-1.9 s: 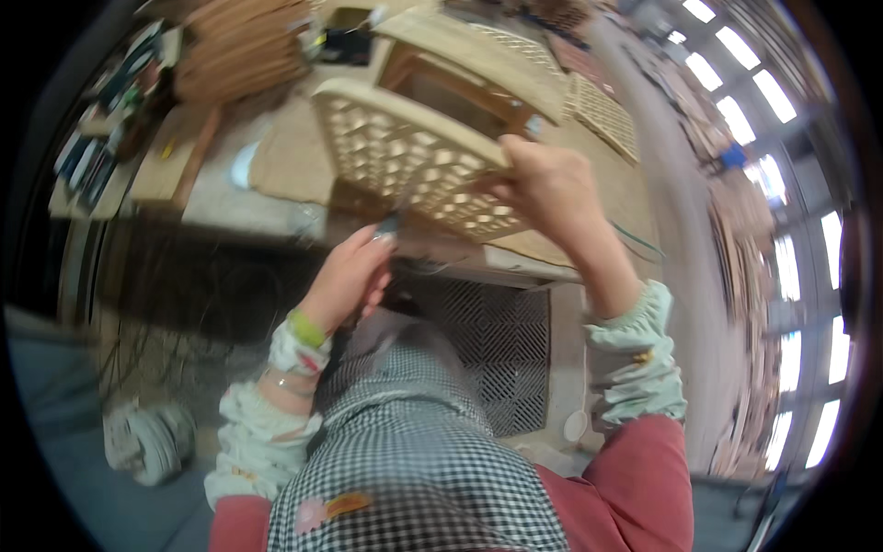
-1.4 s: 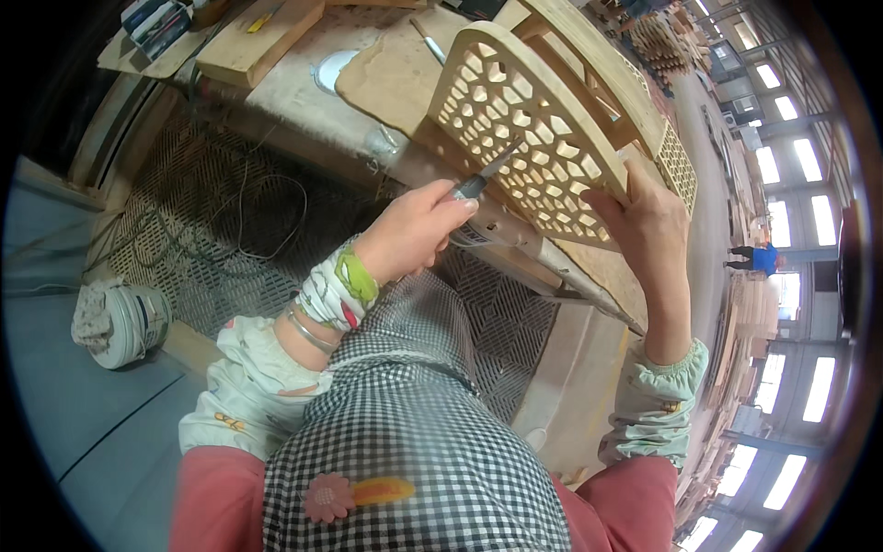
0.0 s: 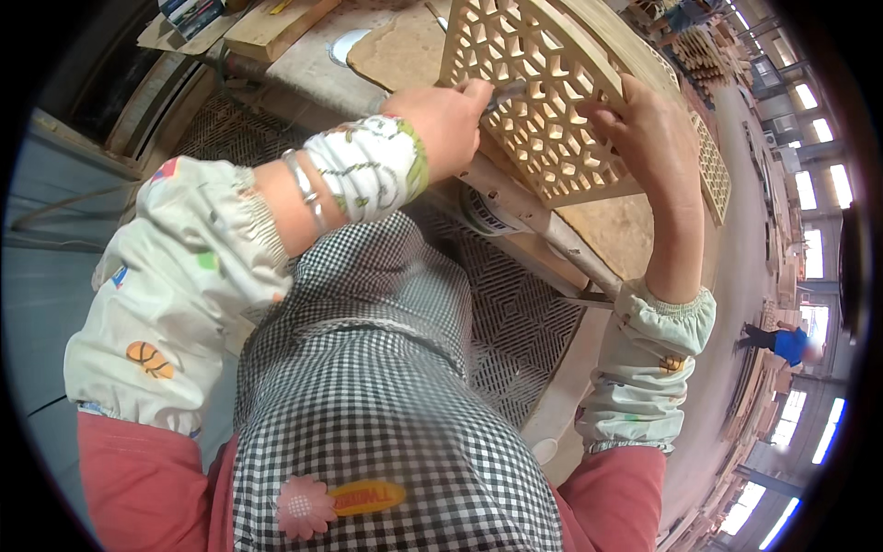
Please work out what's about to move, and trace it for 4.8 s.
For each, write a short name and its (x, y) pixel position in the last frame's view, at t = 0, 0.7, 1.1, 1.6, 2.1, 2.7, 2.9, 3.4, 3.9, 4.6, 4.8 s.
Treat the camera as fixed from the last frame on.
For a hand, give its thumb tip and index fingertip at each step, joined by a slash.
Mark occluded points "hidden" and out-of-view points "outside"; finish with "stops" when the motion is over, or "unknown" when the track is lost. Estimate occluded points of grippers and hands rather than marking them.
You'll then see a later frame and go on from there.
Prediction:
wooden lattice panel: (535, 94) (540, 94) (538, 90) (536, 91) (524, 86) (525, 86) (523, 91) (517, 85) (499, 78) (514, 82) (514, 84)
red-handled pneumatic file tool: (488, 101) (458, 112) (493, 81) (471, 91) (386, 211) (373, 227) (369, 232) (273, 165) (379, 123) (419, 76) (427, 76)
left hand: (470, 127)/(460, 101) (441, 139)/(428, 114) (471, 107)/(457, 78) (449, 121)/(436, 89) (393, 248)/(382, 199) (358, 243)/(349, 221) (359, 260)/(337, 209) (277, 185)/(247, 174) (366, 154)/(354, 117) (406, 101)/(379, 89) (415, 102)/(390, 87)
right hand: (589, 107)/(618, 112) (589, 108)/(622, 118) (583, 105)/(616, 114) (585, 110)/(622, 119) (590, 117)/(633, 128) (595, 126)/(626, 117) (601, 135)/(623, 109) (599, 122)/(636, 108) (549, 45)/(588, 73) (542, 28)/(579, 59) (539, 27)/(575, 60)

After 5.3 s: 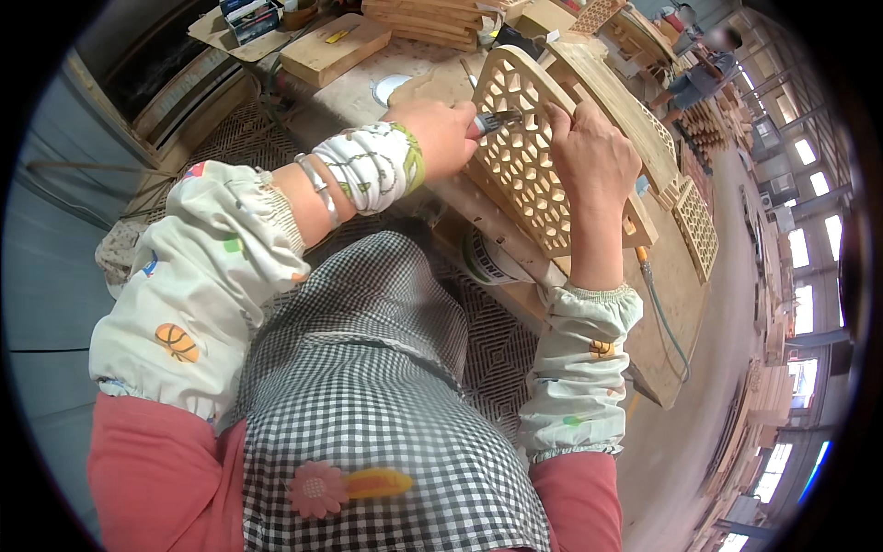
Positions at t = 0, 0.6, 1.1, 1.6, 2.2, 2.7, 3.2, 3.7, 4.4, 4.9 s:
wooden lattice panel: (533, 155) (537, 154) (535, 152) (515, 156) (504, 161) (503, 151) (507, 145) (517, 152) stops
red-handled pneumatic file tool: (483, 124) (495, 132) (486, 130) (378, 251) (436, 198) (451, 184) (461, 171) (453, 177) (443, 198) (439, 207)
left hand: (472, 141)/(456, 123) (479, 150)/(464, 133) (471, 150)/(456, 134) (377, 274)/(358, 234) (425, 229)/(406, 198) (440, 211)/(420, 181) (457, 183)/(451, 203) (445, 175)/(451, 201) (436, 199)/(436, 224) (425, 214)/(421, 234)
right hand: (554, 108)/(579, 133) (560, 107)/(586, 132) (560, 108)/(585, 133) (550, 151)/(584, 173) (548, 166)/(574, 187) (544, 152)/(575, 176) (552, 144)/(582, 169) (562, 141)/(587, 163) (567, 135)/(588, 157) (554, 154)/(580, 170)

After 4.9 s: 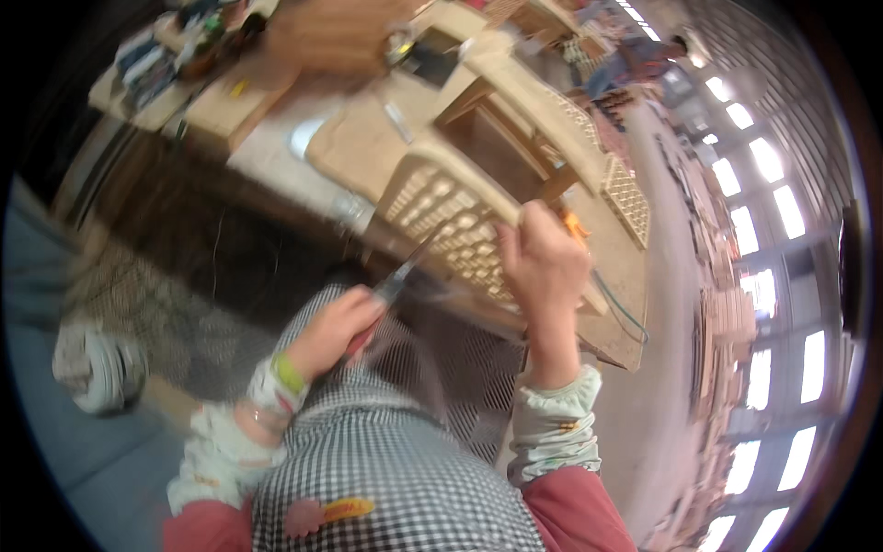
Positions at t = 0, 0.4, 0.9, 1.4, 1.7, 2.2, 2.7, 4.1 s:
wooden lattice panel: (458, 228) (495, 256) (497, 257) (483, 279) (469, 299) (453, 299) (465, 298) (553, 199)
red-handled pneumatic file tool: (386, 293) (379, 284) (350, 267) (298, 350) (306, 353) (326, 349) (349, 361) (334, 319)
left hand: (375, 305)/(375, 322) (375, 290)/(374, 310) (349, 284)/(339, 289) (322, 358)/(301, 332) (328, 369)/(302, 338) (343, 367)/(312, 334) (357, 381)/(322, 340) (345, 346)/(318, 291)
right hand: (496, 222)/(526, 236) (468, 242)/(500, 249) (455, 230)/(487, 234) (481, 285)/(496, 274) (470, 301)/(478, 298) (462, 304)/(465, 305) (486, 317)/(493, 305) (589, 317)/(585, 292)

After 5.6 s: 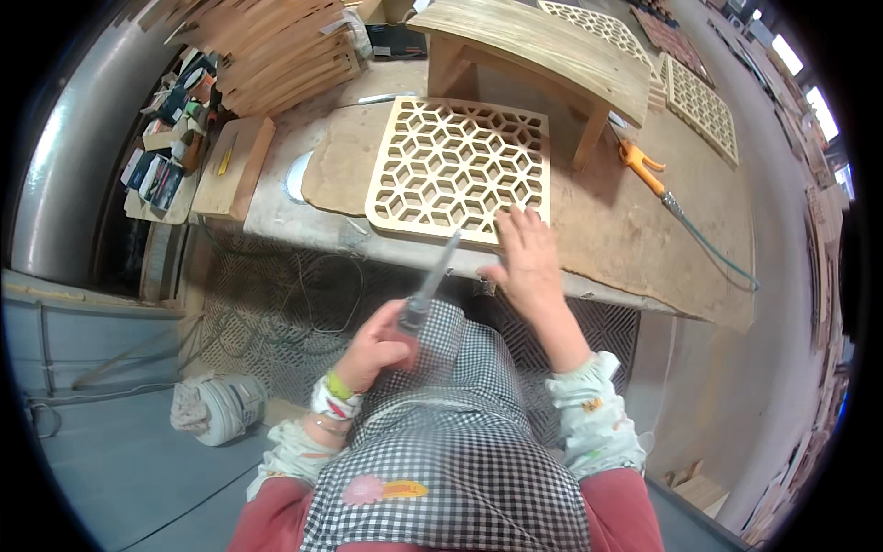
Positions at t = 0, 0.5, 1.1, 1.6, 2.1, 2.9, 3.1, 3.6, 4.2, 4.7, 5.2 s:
wooden lattice panel: (464, 170) (451, 196) (423, 200) (408, 206) (401, 207) (398, 215) (395, 217) (396, 221) (394, 219) (404, 214) (427, 200)
red-handled pneumatic file tool: (413, 315) (316, 334) (347, 346) (386, 295) (391, 280) (392, 322) (393, 315) (404, 312) (403, 304) (415, 372) (378, 319)
left hand: (407, 344)/(424, 310) (323, 357)/(318, 329) (351, 364)/(340, 331) (393, 324)/(369, 286) (399, 306)/(370, 271) (395, 351)/(376, 320) (399, 341)/(382, 315) (405, 330)/(402, 315) (400, 312)/(416, 329) (415, 381)/(412, 376) (379, 337)/(375, 319)
right hand: (491, 262)/(503, 220) (549, 206)/(542, 183) (506, 190)/(519, 165) (470, 201)/(526, 214) (455, 196)/(518, 209) (446, 205)/(507, 220) (440, 217)/(501, 227) (443, 222)/(499, 232) (448, 227)/(503, 234) (468, 213)/(516, 225) (451, 213)/(472, 187)

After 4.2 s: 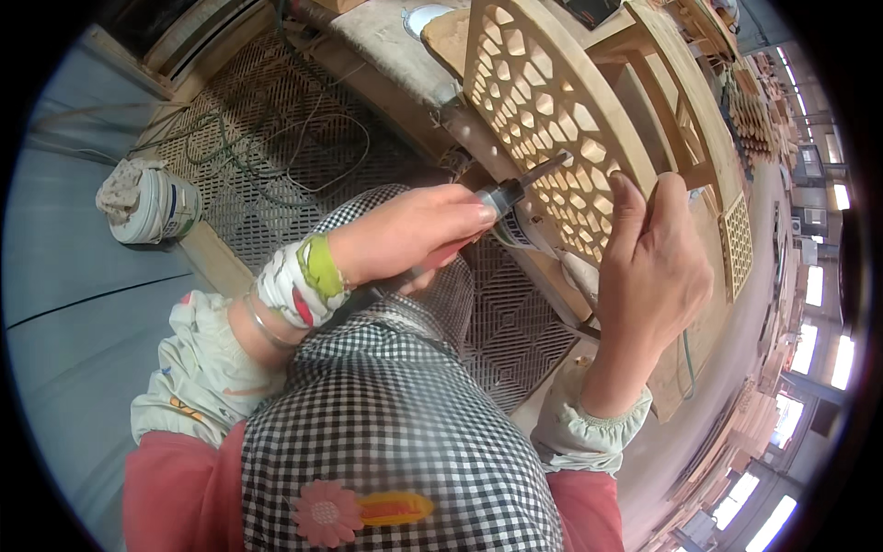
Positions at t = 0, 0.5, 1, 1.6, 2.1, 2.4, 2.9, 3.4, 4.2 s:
wooden lattice panel: (555, 127) (558, 130) (572, 135) (565, 133) (564, 128) (575, 135) (563, 146) (566, 155) (576, 149)
red-handled pneumatic file tool: (488, 204) (416, 277) (425, 199) (479, 168) (456, 192) (464, 187) (449, 155) (465, 151) (489, 160)
left hand: (486, 210)/(476, 236) (416, 285)/(405, 277) (419, 218)/(415, 198) (470, 198)/(466, 191) (447, 222)/(432, 191) (450, 212)/(455, 160) (437, 184)/(437, 137) (449, 180)/(447, 140) (468, 187)/(463, 152)
right hand: (618, 178)/(649, 222) (633, 182)/(658, 223) (619, 169)/(625, 163) (617, 190)/(619, 178) (613, 190)/(611, 174) (594, 174)/(601, 157) (558, 168)/(554, 124) (560, 157)/(561, 137) (602, 150)/(599, 126)

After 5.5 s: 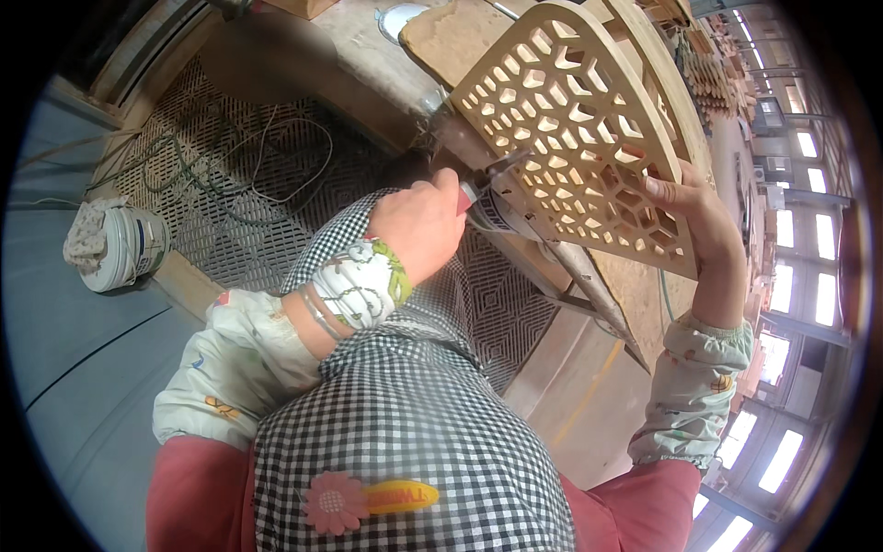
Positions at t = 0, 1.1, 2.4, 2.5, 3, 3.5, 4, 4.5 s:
red-handled pneumatic file tool: (469, 192) (452, 183) (445, 159) (448, 159) (461, 143) (446, 155) (455, 150) (430, 176)
left hand: (458, 218)/(437, 193) (453, 202)/(429, 199) (432, 181)/(413, 165) (436, 181)/(417, 167) (444, 160)/(427, 149) (435, 176)/(419, 159) (443, 169)/(425, 154) (417, 196)/(402, 179)
right hand: (639, 173)/(626, 158) (641, 179)/(629, 161) (641, 190)/(635, 174) (639, 187)/(629, 171) (636, 171)/(622, 151) (635, 173)/(624, 160) (636, 176)/(624, 159) (643, 190)/(635, 164)

